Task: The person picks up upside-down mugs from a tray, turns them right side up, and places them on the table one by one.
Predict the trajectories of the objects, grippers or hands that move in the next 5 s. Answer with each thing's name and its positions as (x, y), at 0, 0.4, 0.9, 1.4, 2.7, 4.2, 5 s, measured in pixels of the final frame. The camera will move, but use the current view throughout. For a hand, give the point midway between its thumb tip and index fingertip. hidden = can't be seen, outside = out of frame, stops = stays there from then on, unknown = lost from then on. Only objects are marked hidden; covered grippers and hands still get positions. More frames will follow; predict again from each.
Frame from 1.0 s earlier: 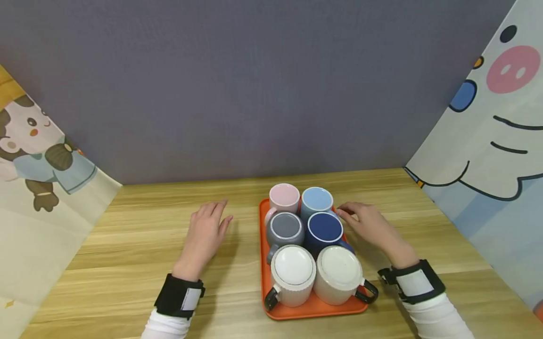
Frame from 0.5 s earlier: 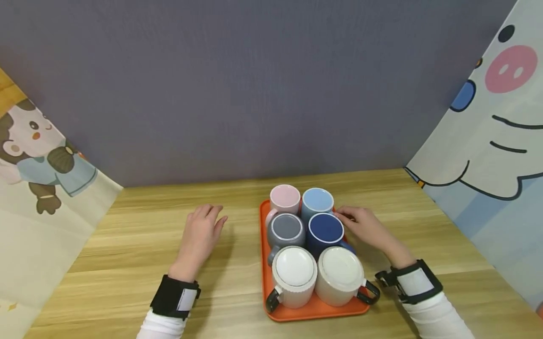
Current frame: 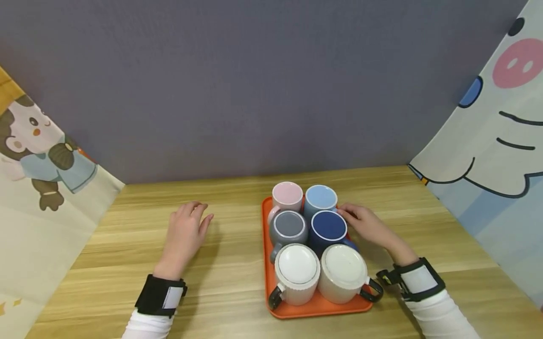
light blue mug: (321, 201) (321, 201) (322, 200) (321, 201) (325, 197) (329, 163) (314, 152)
left hand: (210, 213) (200, 213) (185, 214) (171, 217) (174, 213) (236, 184) (273, 178)
right hand: (340, 215) (340, 215) (340, 215) (340, 214) (345, 209) (363, 174) (350, 162)

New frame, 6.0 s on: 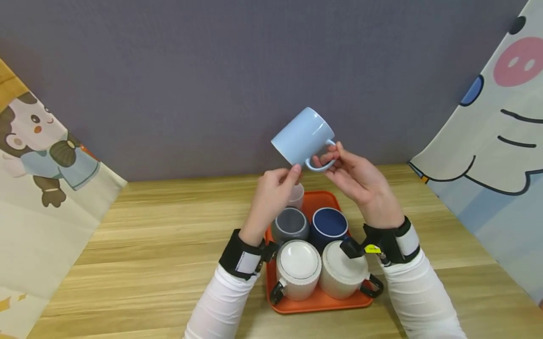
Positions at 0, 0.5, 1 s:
light blue mug: (303, 138) (296, 139) (289, 145)
left hand: (303, 174) (299, 167) (289, 168)
right hand: (338, 146) (330, 146) (317, 155)

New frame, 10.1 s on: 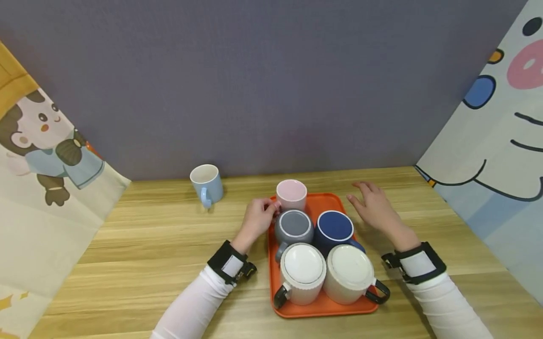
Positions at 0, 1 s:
pink mug: (291, 195) (281, 171)
left hand: (281, 208) (270, 180)
right hand: (356, 190) (353, 176)

